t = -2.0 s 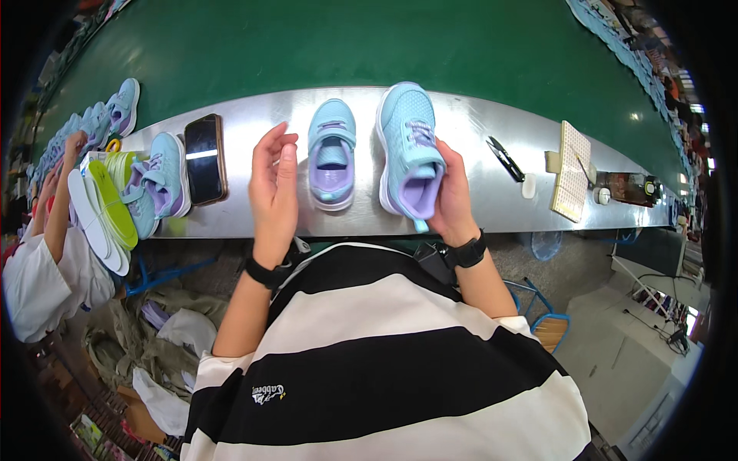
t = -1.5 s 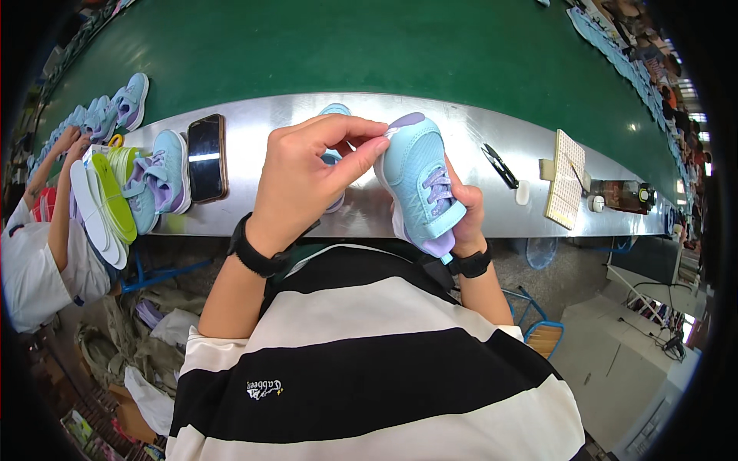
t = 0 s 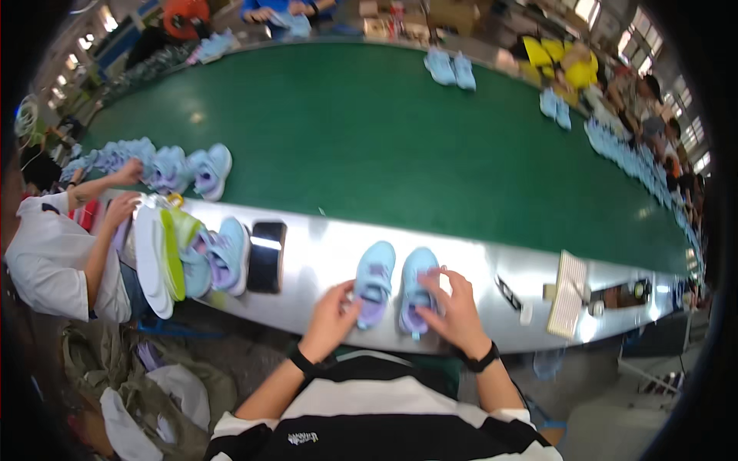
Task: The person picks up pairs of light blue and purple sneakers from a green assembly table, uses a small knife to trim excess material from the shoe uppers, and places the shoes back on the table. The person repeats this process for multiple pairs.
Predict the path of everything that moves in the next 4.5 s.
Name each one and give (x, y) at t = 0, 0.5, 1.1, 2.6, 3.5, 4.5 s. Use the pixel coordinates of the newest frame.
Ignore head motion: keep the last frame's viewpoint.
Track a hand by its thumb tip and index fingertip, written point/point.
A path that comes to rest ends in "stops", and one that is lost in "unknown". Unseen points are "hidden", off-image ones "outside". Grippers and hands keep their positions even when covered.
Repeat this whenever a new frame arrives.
light blue and purple sneaker: (374, 285) (391, 267) (516, 104) (525, 107) stops
light blue and purple sneaker: (419, 292) (423, 286) (546, 111) stops
light blue and purple sneaker: (198, 171) (198, 171) (198, 171) (379, 288) (381, 269) (377, 265)
light blue and purple sneaker: (216, 172) (216, 172) (216, 172) (425, 279) (437, 273) (420, 266)
left hand: (359, 302)/(352, 283) (363, 282)/(367, 271) (354, 287)/(357, 281) (376, 291)/(354, 249) (359, 296)/(352, 258) (345, 262)/(369, 258)
right hand: (423, 314)/(422, 285) (415, 294)/(412, 289) (560, 85)/(583, 91) (420, 299)/(443, 260) (435, 308)/(453, 265) (448, 265)/(422, 258)

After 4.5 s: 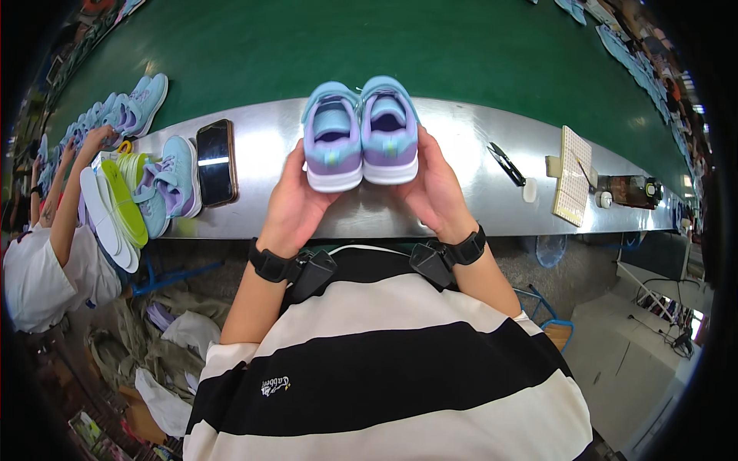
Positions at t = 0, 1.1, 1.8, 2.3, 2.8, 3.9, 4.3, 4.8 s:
light blue and purple sneaker: (332, 136) (356, 147) outside outside stops
light blue and purple sneaker: (389, 131) (403, 152) outside outside stops
light blue and purple sneaker: (134, 104) (134, 104) (134, 104) (134, 104) (169, 81) (319, 131) (321, 158) (313, 155)
light blue and purple sneaker: (149, 105) (149, 105) (149, 105) (149, 105) (192, 75) (393, 125) (377, 150) (390, 148)
left hand: (294, 142)/(326, 133) (333, 173)/(326, 147) (303, 178)/(305, 171) (202, 89)/(185, 83) (206, 95)/(177, 71) (284, 162)/(298, 138) (330, 196)/(305, 143) (285, 154)/(315, 146)
right hand: (425, 126)/(391, 122) (380, 182)/(367, 171) outside (425, 174)/(424, 147) (412, 206)/(411, 185) (409, 175)/(404, 134) (396, 195)/(401, 145) (425, 135)/(396, 128)

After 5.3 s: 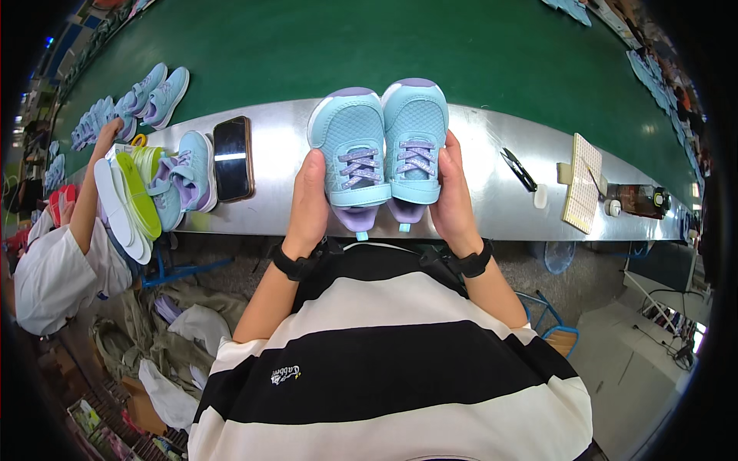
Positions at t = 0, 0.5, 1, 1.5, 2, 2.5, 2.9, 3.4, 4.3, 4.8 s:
light blue and purple sneaker: (351, 159) (345, 160) (352, 157) (353, 143) (364, 147) (360, 150) (358, 153) (361, 158) (337, 161) (337, 161)
light blue and purple sneaker: (414, 150) (411, 157) (411, 157) (411, 157) (411, 157) (411, 157) (411, 157) (411, 157) (383, 190) (387, 237)
black thread snips: (519, 169) (519, 169) (537, 158) (436, 124) (418, 126) (433, 129) (421, 129) (465, 114) (490, 178) (427, 196)
left hand: (303, 148)/(341, 141) (299, 146)/(348, 147) (313, 139)/(349, 138) (298, 122)/(351, 124) (309, 125)/(360, 131) (308, 129)/(357, 135) (310, 132)/(352, 139) (327, 146)/(338, 135) (408, 192)/(374, 102) (413, 251)/(392, 148)
right hand: (440, 146)/(429, 123) (506, 161)/(531, 145) (521, 155)/(529, 162) (413, 135)/(430, 106) (408, 140)/(423, 119) (419, 140)/(431, 118) (413, 146)/(427, 126) (430, 148)/(454, 103) (482, 208)/(472, 138) (429, 197)/(436, 164)

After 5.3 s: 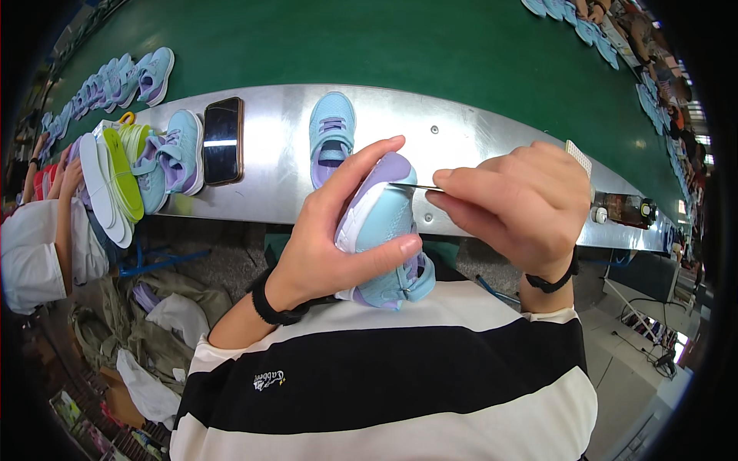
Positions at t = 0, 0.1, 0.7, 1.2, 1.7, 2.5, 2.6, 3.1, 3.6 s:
light blue and purple sneaker: (384, 230) (384, 231) (384, 242) (385, 244) (386, 243) (389, 245) (390, 246) (385, 240) (386, 241)
black thread snips: (427, 188) (431, 184) (427, 209) (435, 218) (429, 214) (434, 219) (435, 218) (448, 209) (433, 210)
left hand: (414, 248)/(397, 141) (414, 250)/(398, 144) (406, 259)/(403, 163) (408, 263)/(407, 164) (407, 261)/(406, 163) (410, 264)/(412, 164) (407, 264)/(411, 166) (408, 253)/(402, 162) (410, 256)/(405, 163)
right hand: (444, 198)/(452, 180) (446, 200)/(454, 182) (466, 224)/(460, 204) (469, 224)/(468, 212) (468, 235)/(460, 211) (469, 240)/(464, 213) (470, 235)/(465, 211) (463, 218)/(466, 203) (456, 220)/(460, 206)

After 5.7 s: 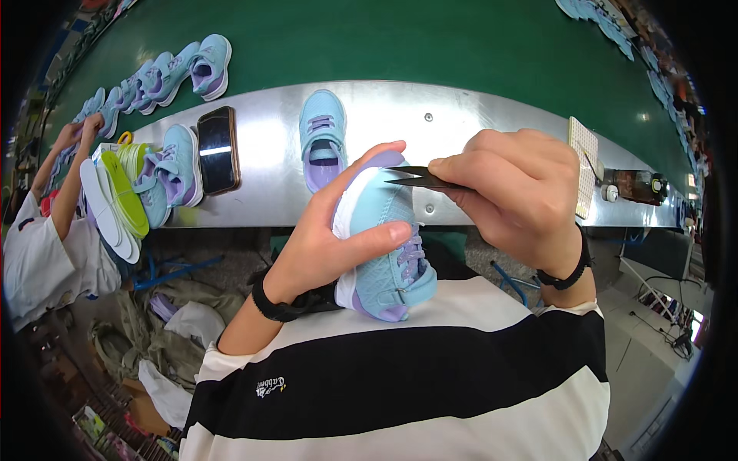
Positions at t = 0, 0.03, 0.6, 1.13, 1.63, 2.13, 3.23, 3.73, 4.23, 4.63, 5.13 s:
light blue and purple sneaker: (383, 236) (383, 237) (386, 240) (386, 239) (386, 241) (385, 246) (381, 243) (352, 237) (353, 242) (381, 260) (377, 270)
black thread snips: (424, 177) (424, 179) (429, 182) (432, 192) (429, 187) (410, 192) (414, 188) (448, 145) (479, 142) (494, 164) (494, 164)
left hand: (404, 232)/(400, 154) (406, 233)/(401, 154) (413, 242)/(404, 156) (411, 244)/(400, 154) (413, 246)/(404, 157) (402, 245)/(392, 161) (403, 242)/(391, 158) (359, 201)/(382, 139) (372, 217)/(378, 140) (421, 252)/(418, 180) (412, 264)/(407, 180)
right hand: (450, 188)/(446, 169) (451, 188)/(445, 168) (460, 195)/(452, 171) (460, 201)/(454, 180) (460, 197)/(453, 177) (451, 201)/(446, 191) (444, 199)/(436, 185) (429, 148)/(443, 144) (468, 139)/(476, 136) (439, 174)/(427, 154) (434, 189)/(425, 179)

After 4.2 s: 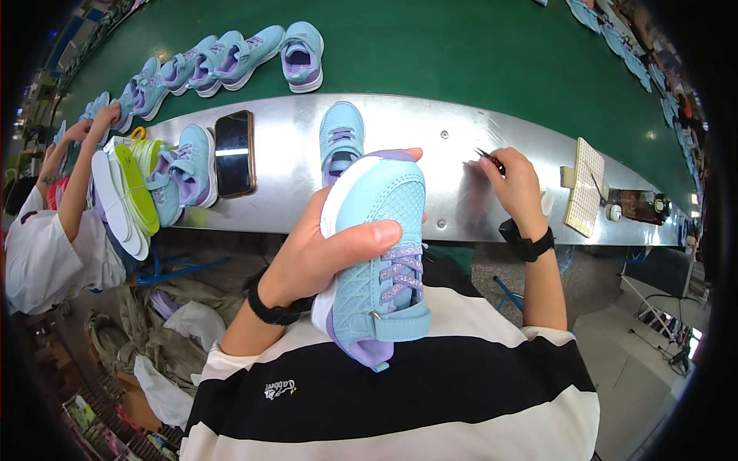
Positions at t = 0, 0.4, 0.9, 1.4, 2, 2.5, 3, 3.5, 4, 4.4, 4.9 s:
light blue and purple sneaker: (376, 254) (402, 273) (397, 281) (397, 276) (398, 269) (385, 224) (412, 219) (424, 216) (425, 214) (428, 202) (416, 213)
black thread snips: (491, 160) (504, 182) (504, 182) (504, 182) (504, 182) (504, 182) (504, 182) (504, 182) (504, 182) (504, 182) hidden
left hand: (401, 232)/(401, 156) (441, 266)/(438, 197) (430, 277)/(428, 196) (428, 276)/(426, 197) (417, 253)/(407, 183) (399, 198)/(373, 138) (424, 210)/(408, 138) (442, 216)/(419, 129) (457, 199)/(443, 123) (460, 188)/(436, 108) (451, 216)/(422, 115)
right hand: (481, 158)/(489, 155) (461, 194)/(452, 174) (458, 208)/(451, 198) (456, 199)/(447, 188) (466, 186)/(455, 172) (590, 219)/(594, 216) (587, 233)/(588, 233) (591, 233)/(593, 232) (586, 235)/(588, 235) (603, 228)/(605, 229) (440, 178)/(454, 161)

